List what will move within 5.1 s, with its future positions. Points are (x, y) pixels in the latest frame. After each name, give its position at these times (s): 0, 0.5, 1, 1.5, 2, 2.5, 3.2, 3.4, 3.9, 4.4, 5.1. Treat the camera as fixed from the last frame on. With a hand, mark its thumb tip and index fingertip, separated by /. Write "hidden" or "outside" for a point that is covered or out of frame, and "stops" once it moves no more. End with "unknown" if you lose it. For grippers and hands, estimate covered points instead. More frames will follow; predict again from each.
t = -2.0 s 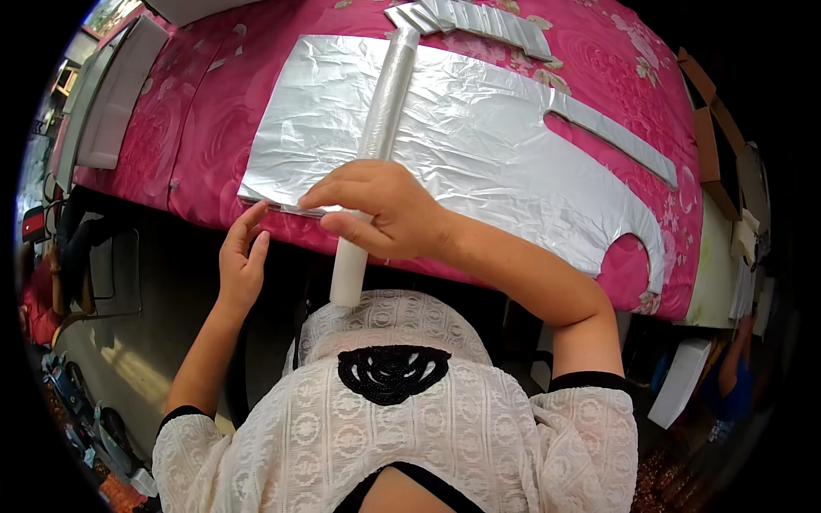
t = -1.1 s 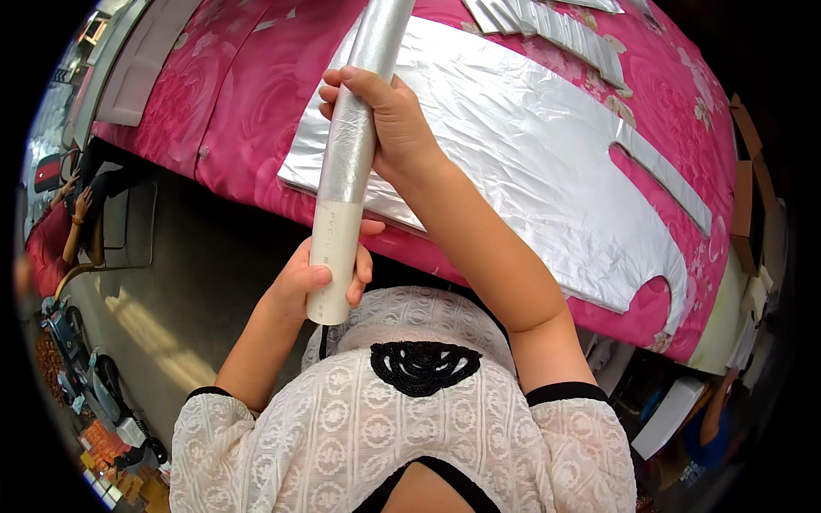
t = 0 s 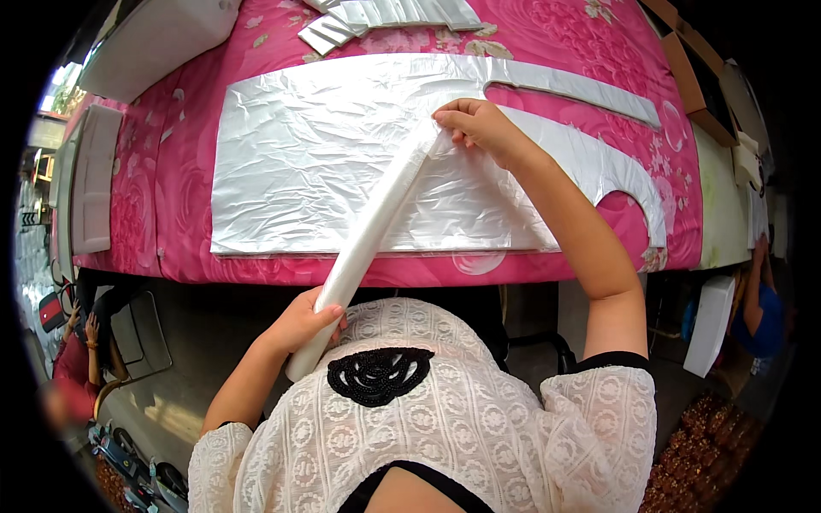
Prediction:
white plastic pipe: (368, 233) (364, 255) (388, 225) (395, 182) (482, 137) (388, 167) (383, 86) stops
thin translucent plastic apron: (389, 199) (415, 178) (417, 160) (398, 145) (391, 159) (389, 190) (380, 183) (380, 185) (382, 189) (390, 172) (386, 159)
left hand: (345, 307)/(350, 298) (335, 326)/(338, 304) (318, 265)/(322, 221) (392, 290)/(402, 222) (404, 294)/(412, 230) (404, 279)/(419, 244) (379, 292)/(390, 278) (385, 292)/(390, 274) (371, 228)/(387, 200) (402, 212)/(387, 160) (379, 191)/(384, 152)
right hand: (436, 113)/(436, 117) (484, 89)/(487, 98) (473, 75)/(475, 81) (440, 57)/(443, 59) (490, 152)/(490, 120) (409, 176)/(385, 150) (425, 237)/(390, 221) (422, 228)/(394, 209) (416, 209)/(404, 199) (403, 162)/(412, 177) (417, 170)/(386, 147)

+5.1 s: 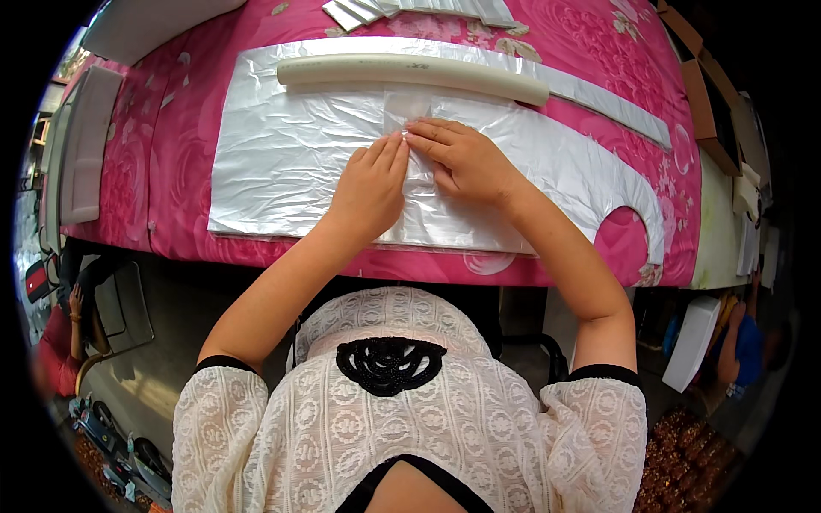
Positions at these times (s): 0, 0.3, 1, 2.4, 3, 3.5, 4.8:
white plastic pipe: (416, 71) (416, 71) (416, 71) (416, 71) (416, 71) (416, 71) (501, 162)
thin translucent plastic apron: (410, 147) (411, 177) (408, 157) (315, 258) outside (493, 5) (493, 5)
thin translucent plastic apron: (449, 205) (449, 205) (449, 205) (449, 205) (449, 205) (449, 205) (516, 168)
left hand: (393, 179)/(404, 139) (389, 224)/(411, 193) (388, 166)/(351, 125) (318, 279)/(331, 276) (336, 261)/(342, 243) (343, 269)/(348, 248) (508, 243)/(517, 187)
right hand: (435, 161)/(408, 134) (435, 197)/(416, 191) (430, 160)/(436, 173) (294, 289)/(280, 238) (509, 5)/(510, 7) (482, 109)/(481, 65) (642, 204)/(647, 198)

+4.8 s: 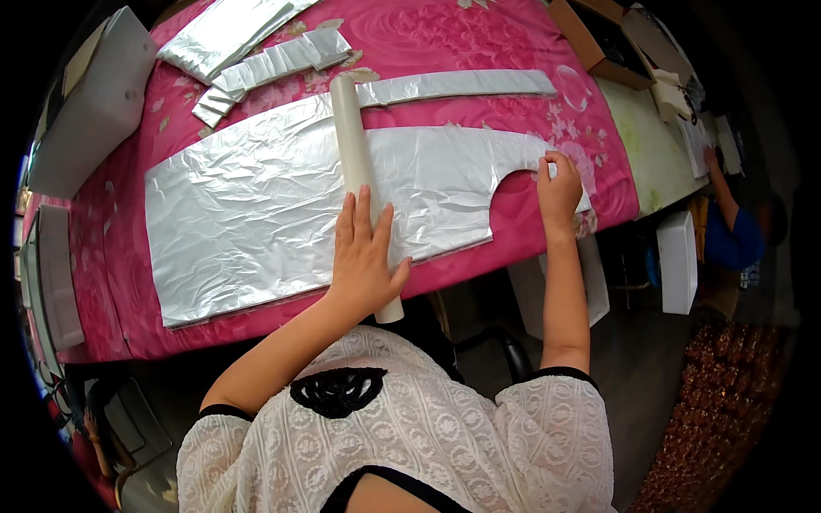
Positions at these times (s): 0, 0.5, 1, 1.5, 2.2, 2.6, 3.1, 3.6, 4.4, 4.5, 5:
white plastic pipe: (361, 190) (359, 197) (358, 205) (360, 203) (359, 203) (359, 205) (359, 205) (359, 205) (203, 252) (198, 258) (174, 263)
thin translucent plastic apron: (391, 186) (394, 185) (392, 200) (334, 195) (339, 181) (340, 180) (327, 170) (296, 186) (205, 222) (200, 228) (178, 223)
right hand: (542, 160)/(547, 153) (546, 162)/(550, 163) (388, 286)/(385, 258) (381, 316)/(403, 294) (363, 252)/(394, 250) (378, 79)/(366, 85) (251, 87)/(259, 85) (215, 294)/(195, 263) (213, 264)/(193, 247) (204, 266)/(183, 249) (141, 244)/(155, 224)

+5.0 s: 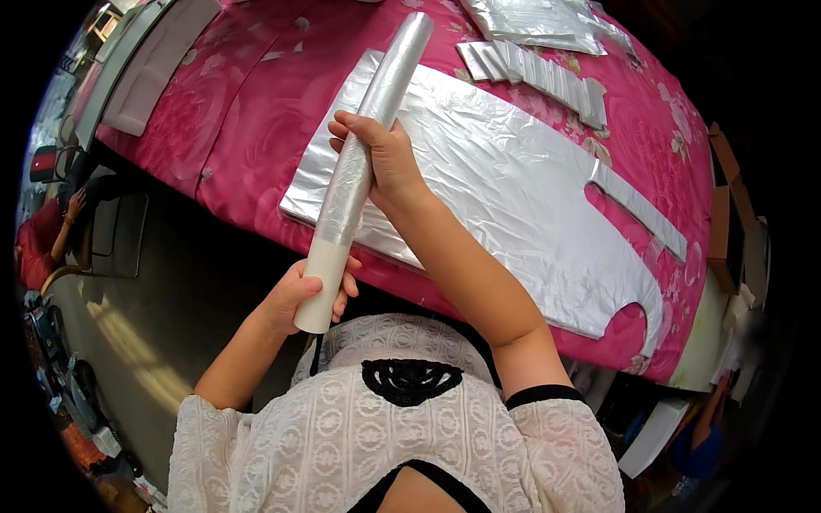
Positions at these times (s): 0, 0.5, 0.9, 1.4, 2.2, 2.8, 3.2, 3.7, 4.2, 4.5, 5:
white plastic pipe: (358, 160) (488, 189) (466, 229) (441, 244) (403, 281) (482, 226) (489, 226) (615, 213) (510, 169) (528, 139) (531, 142)
thin translucent plastic apron: (371, 122) (518, 163) (491, 215) (469, 225) (570, 214) (499, 198) (507, 194) (501, 199) (488, 208) (486, 213) (493, 222)
left hand: (313, 283)/(356, 264) (451, 305)/(461, 287) (432, 271)/(423, 279) (391, 305)/(394, 304) (342, 328)/(354, 319) (441, 231)/(476, 200) (455, 321)/(479, 262) (458, 323)/(488, 267) (461, 322)/(482, 273) (441, 304)/(468, 280) (445, 308)/(479, 259)
right hand: (348, 114)/(357, 105) (500, 169)/(491, 147) (541, 164)/(537, 160) (540, 180)/(531, 179) (631, 189)/(627, 190) (570, 157)/(565, 157) (566, 167)/(566, 154) (605, 220)/(618, 199) (522, 182)/(518, 154) (530, 175)/(525, 150) (494, 260)/(488, 241)

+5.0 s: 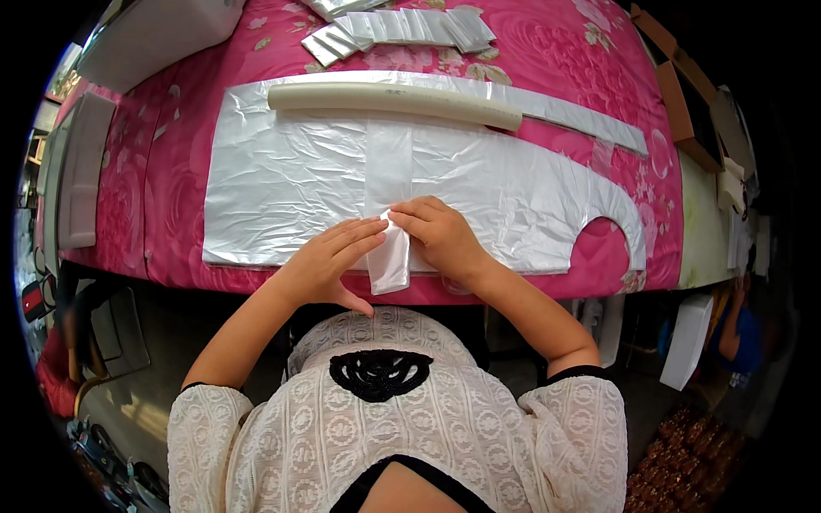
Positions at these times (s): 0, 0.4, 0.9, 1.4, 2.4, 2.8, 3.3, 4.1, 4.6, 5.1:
white plastic pipe: (398, 99) (398, 99) (398, 99) (398, 99) (398, 99) (398, 99) (398, 99) (398, 99) (398, 99) (438, 140)
thin translucent plastic apron: (389, 196) (390, 195) (395, 182) (397, 173) (385, 188) (393, 191) (387, 189) (367, 200) (473, 32) (477, 28)
left hand: (373, 299)/(382, 240) (368, 231)/(377, 197) (397, 220)/(390, 169) (379, 196)/(386, 161) (374, 199)/(341, 157) (418, 218)/(385, 153) (398, 235)/(365, 172) (321, 298)/(319, 275) (326, 300)/(328, 278) (387, 267)/(395, 224)
right hand: (410, 232)/(393, 216) (411, 213)/(406, 205) (402, 177)/(412, 190) (414, 183)/(401, 156) (402, 189)/(412, 203) (402, 190)/(411, 207) (407, 196)/(412, 167) (384, 187)/(385, 181) (481, 32)/(493, 26) (483, 215)/(489, 181)

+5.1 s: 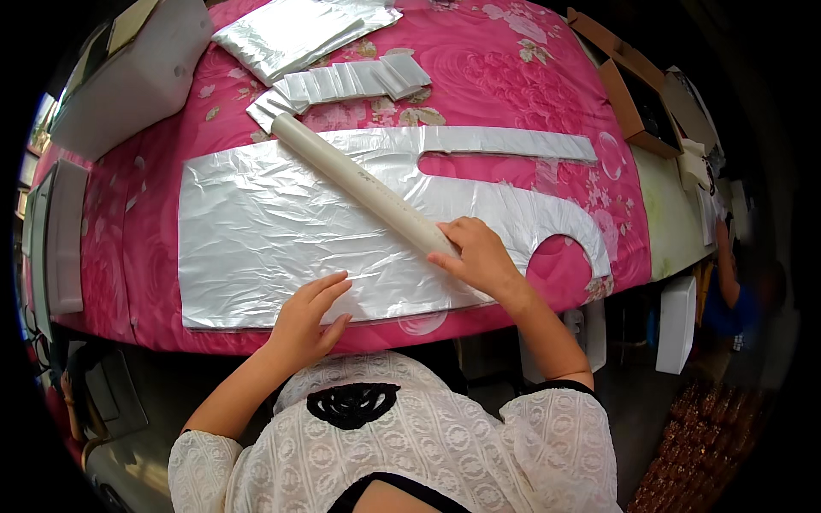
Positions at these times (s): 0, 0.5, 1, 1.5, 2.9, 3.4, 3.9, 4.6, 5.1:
white plastic pipe: (377, 195) (395, 231) (403, 237) (408, 246) (413, 243) (412, 243) (412, 243) (421, 240) (290, 274)
thin translucent plastic apron: (385, 231) (385, 231) (422, 231) (372, 253) (386, 210) (385, 209) (383, 206) (362, 220) (316, 215)
left hand: (347, 319)/(348, 279) (422, 311)/(413, 254) (433, 318)/(426, 269) (326, 263)/(330, 265) (398, 281)/(393, 233) (398, 280)/(395, 232) (402, 279)/(396, 234) (329, 305)/(326, 263) (225, 335)/(209, 304)
right hand: (433, 257)/(435, 223) (549, 223)/(559, 203) (575, 234)/(584, 233) (396, 358)/(401, 334) (419, 312)/(439, 311) (439, 122)/(427, 126) (329, 119)/(333, 112) (406, 278)/(391, 245) (251, 394)/(227, 375)

